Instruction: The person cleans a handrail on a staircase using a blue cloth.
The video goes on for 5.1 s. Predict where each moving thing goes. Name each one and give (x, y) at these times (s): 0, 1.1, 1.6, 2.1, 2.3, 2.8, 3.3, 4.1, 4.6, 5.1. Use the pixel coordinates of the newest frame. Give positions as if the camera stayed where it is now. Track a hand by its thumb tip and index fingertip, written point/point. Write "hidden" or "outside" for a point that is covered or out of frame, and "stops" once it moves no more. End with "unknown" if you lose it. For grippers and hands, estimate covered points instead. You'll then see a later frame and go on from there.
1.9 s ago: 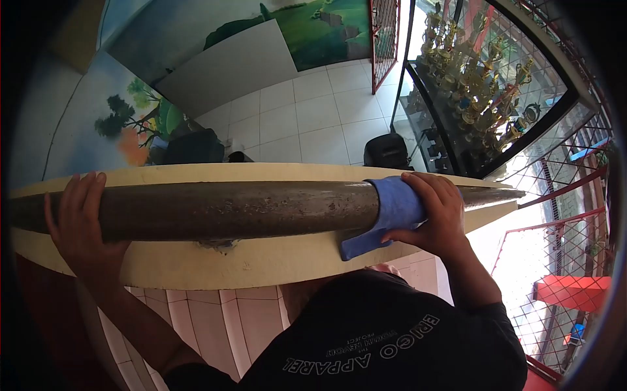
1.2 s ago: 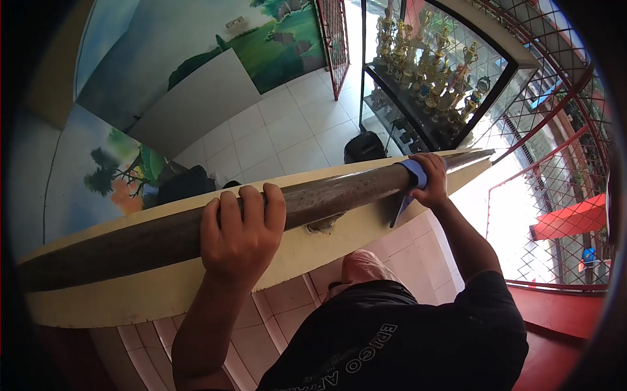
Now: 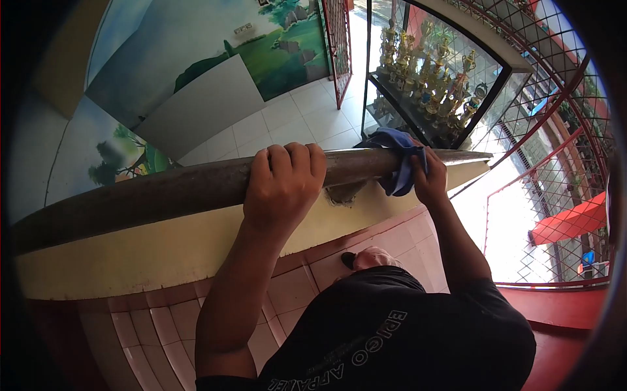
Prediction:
blue cloth: (399, 156) (426, 187) (470, 130) (368, 166) (379, 170) (392, 168) (382, 175) (392, 163) (445, 168) (437, 156)
left hand: (294, 156)/(299, 151) (406, 214)/(396, 156) (419, 72)/(430, 77) (329, 112)/(326, 115) (353, 150)/(348, 148) (366, 160)/(360, 162) (344, 167)/(339, 158) (277, 199)/(228, 156) (282, 193)/(225, 159) (275, 199)/(219, 157)
right hand: (405, 159)/(402, 141) (477, 160)/(429, 134) (532, 155)/(469, 102) (369, 198)/(369, 142) (379, 190)/(378, 140) (411, 181)/(416, 174) (413, 186)/(420, 168) (340, 183)/(342, 142) (454, 147)/(443, 144) (431, 158)/(429, 148)

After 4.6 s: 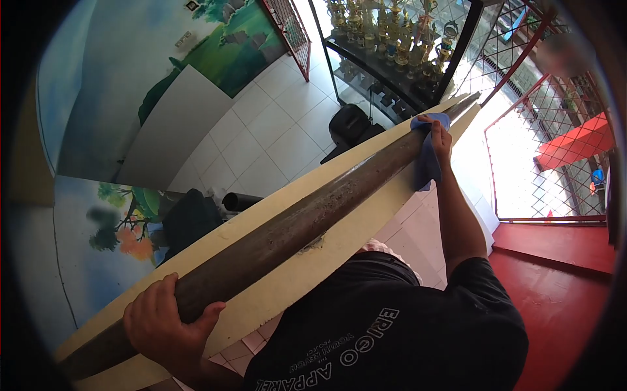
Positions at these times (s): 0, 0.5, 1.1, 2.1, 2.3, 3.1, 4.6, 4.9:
blue cloth: (429, 147) (414, 146) (433, 153) (446, 141) (430, 123) (414, 120) (268, 204) (281, 212)
left hand: (226, 302)/(167, 280) (223, 308)/(162, 279) (229, 294)/(174, 271) (227, 293)/(171, 273) (223, 297)/(168, 275) (179, 341)/(146, 295) (224, 295)/(166, 284) (219, 294)/(168, 289)
right hand: (436, 121)/(420, 118) (406, 155)/(402, 140) (462, 142)/(437, 136) (471, 134)/(454, 132) (414, 143)/(421, 139) (405, 151)/(409, 143) (270, 254)/(261, 240) (284, 202)/(278, 194)

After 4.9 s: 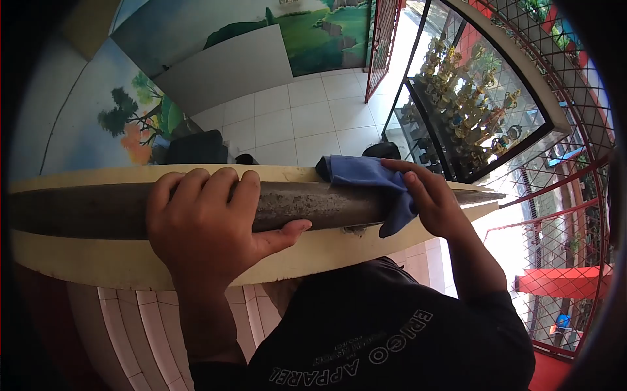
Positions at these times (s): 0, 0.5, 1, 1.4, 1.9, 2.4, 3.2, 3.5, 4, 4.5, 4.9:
blue cloth: (382, 184) (346, 211) (362, 162) (443, 210) (374, 249) (389, 281) (293, 205) (350, 186) (339, 174) (521, 199) (318, 180)
left hand: (301, 221)/(240, 186) (275, 203)/(235, 197) (279, 202)/(235, 195) (288, 223)/(243, 187) (73, 206)/(57, 176) (78, 196)/(60, 198) (69, 200)/(63, 202) unknown
right hand: (399, 177)/(382, 170) (298, 179)/(300, 194) (331, 145)/(333, 157) (472, 203)/(438, 184) (386, 234)/(382, 230) (460, 283)/(433, 251) (268, 199)/(280, 180) (365, 190)/(357, 174) (367, 172)/(364, 172) (570, 249)/(553, 185) (287, 223)/(289, 188)

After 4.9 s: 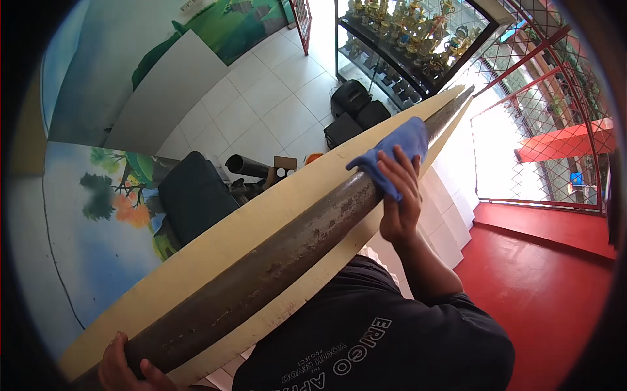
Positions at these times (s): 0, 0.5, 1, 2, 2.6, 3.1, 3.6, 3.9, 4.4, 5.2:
blue cloth: (395, 152) (444, 150) (415, 177) (303, 239) (385, 162) (435, 192) (346, 232) (310, 261) (371, 278) (374, 305)
left hand: (145, 360)/(118, 333) (154, 364)/(122, 338) (159, 364)/(124, 338) (151, 358)/(118, 337) (154, 360)/(120, 337) (148, 355)/(122, 341) (142, 351)/(123, 345) (143, 357)/(126, 350) (144, 358)/(133, 355) (290, 270)/(289, 221)
right hand: (388, 187)/(379, 164) (479, 159)/(470, 138) (440, 169)/(424, 153) (283, 282)/(254, 260) (429, 191)/(420, 163) (492, 185)/(475, 159) (314, 262)/(297, 231) (330, 270)/(325, 252) (361, 270)/(377, 228) (425, 337)/(469, 330)

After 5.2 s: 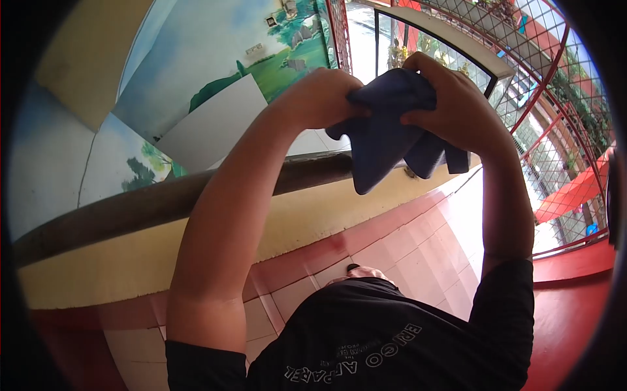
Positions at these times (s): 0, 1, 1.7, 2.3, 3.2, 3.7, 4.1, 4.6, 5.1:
blue cloth: (394, 122) (347, 163) (361, 166) (382, 190) (393, 182) (367, 213) (152, 211) (291, 150) (257, 202)
left hand: (361, 113)/(362, 101) (306, 181)/(332, 167) (339, 177)/(341, 143) (382, 207)/(370, 198) (99, 154)/(96, 138) (92, 176)/(84, 168) (78, 179)/(75, 176) (79, 189)/(77, 190) (77, 193)/(77, 194)
right hand: (412, 113)/(408, 78) (405, 156)/(362, 157) (382, 166)/(366, 191) (396, 185)/(383, 181) (423, 157)/(405, 149) (423, 196)/(383, 175) (154, 224)/(142, 203) (279, 169)/(287, 161) (273, 215)/(258, 210)

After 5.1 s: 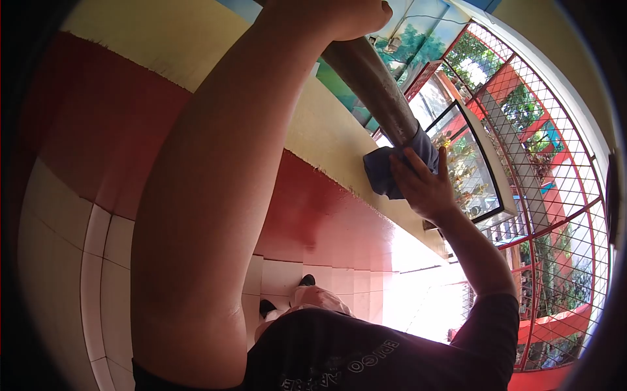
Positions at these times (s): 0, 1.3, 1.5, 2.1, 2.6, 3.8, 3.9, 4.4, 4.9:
blue cloth: (402, 164) (413, 128) (412, 125) (426, 163) (433, 174) (409, 109) (409, 112) (392, 94) (388, 9)
left hand: (377, 1)/outside (382, 4)/outside (378, 4)/outside (376, 1)/outside (392, 18)/outside (178, 194)/(165, 161) (163, 175)/(153, 147) (153, 12)/(155, 1) (169, 14)/(167, 1)
right hand: (403, 181)/(397, 169) (401, 94)/(386, 94) (378, 86)/(362, 87) (425, 157)/(416, 157) (436, 171)/(438, 157) (420, 105)/(423, 95) (422, 108)/(423, 98) (370, 107)/(380, 81) (336, 11)/outside

